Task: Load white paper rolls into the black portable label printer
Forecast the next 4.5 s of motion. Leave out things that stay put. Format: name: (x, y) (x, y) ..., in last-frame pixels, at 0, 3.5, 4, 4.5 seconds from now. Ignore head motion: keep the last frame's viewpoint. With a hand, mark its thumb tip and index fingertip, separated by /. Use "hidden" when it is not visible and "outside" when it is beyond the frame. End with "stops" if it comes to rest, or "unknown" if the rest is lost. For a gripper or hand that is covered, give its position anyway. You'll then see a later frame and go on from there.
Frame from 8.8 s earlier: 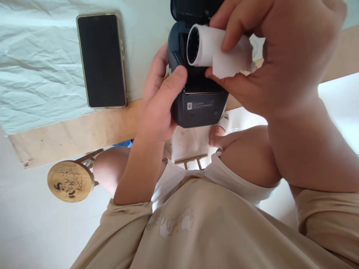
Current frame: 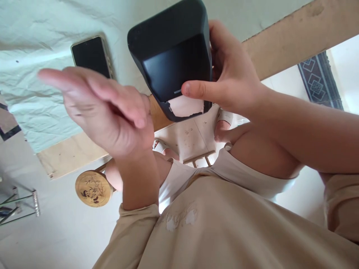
black portable label printer: (172, 60) hidden (145, 73) (158, 71)
white paper roll with wide black core: (186, 106) (170, 73) hidden hidden

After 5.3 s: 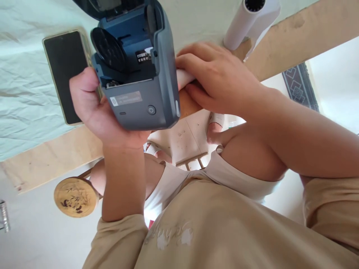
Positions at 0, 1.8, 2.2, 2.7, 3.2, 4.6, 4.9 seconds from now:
black portable label printer: (137, 69) (156, 80) (153, 76) (148, 62) (158, 64) (151, 72) (144, 72)
white paper roll with narrow core: (184, 77) (151, 32) (154, 69) (154, 87) (163, 91) (162, 121) (157, 115)
left hand: (95, 64)/(124, 59) (135, 73)/(148, 72) (132, 73)/(148, 69) (154, 96)/(142, 70) (161, 100)/(146, 66) unknown
right hand: (190, 85)/(170, 67) (155, 69)/(168, 44) (161, 70)/(157, 73) (157, 99)/(147, 90) unknown

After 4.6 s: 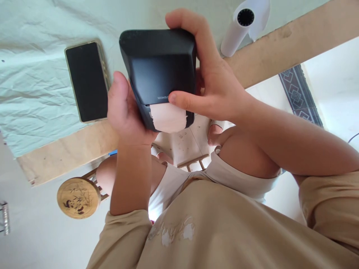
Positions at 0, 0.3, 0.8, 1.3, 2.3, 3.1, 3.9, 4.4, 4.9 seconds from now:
black portable label printer: (161, 76) (156, 76) (156, 76) (171, 75) (158, 73) (152, 71) stops
white paper roll with wide black core: (240, 28) (240, 28) (240, 28) (240, 28) (240, 28) (240, 28) (236, 27) (232, 21) (240, 14)
white paper roll with narrow core: (168, 117) (164, 112) (165, 114) (176, 88) (257, 26) (202, 62) (206, 60) stops
right hand: (168, 95)/(156, 25) (166, 95)/(150, 56) (164, 96)/(153, 50) unknown

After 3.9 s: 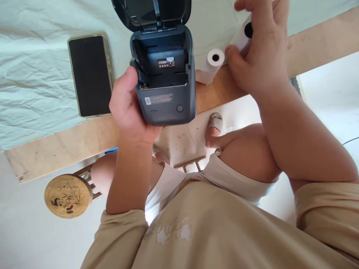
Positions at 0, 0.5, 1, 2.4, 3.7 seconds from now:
black portable label printer: (163, 71) (164, 71) (164, 70) (171, 76) (172, 72)
white paper roll with wide black core: (245, 34) (245, 28) (251, 23) (182, 55) (176, 87)
left hand: (129, 61)/(157, 59) (129, 60)/(155, 62) (129, 60)/(157, 62) (130, 72)/(157, 72) (167, 98)/(160, 62)
right hand: (237, 58)/(237, 6) (246, 26)/outside (253, 10)/outside (186, 61)/(179, 62) (223, 10)/outside

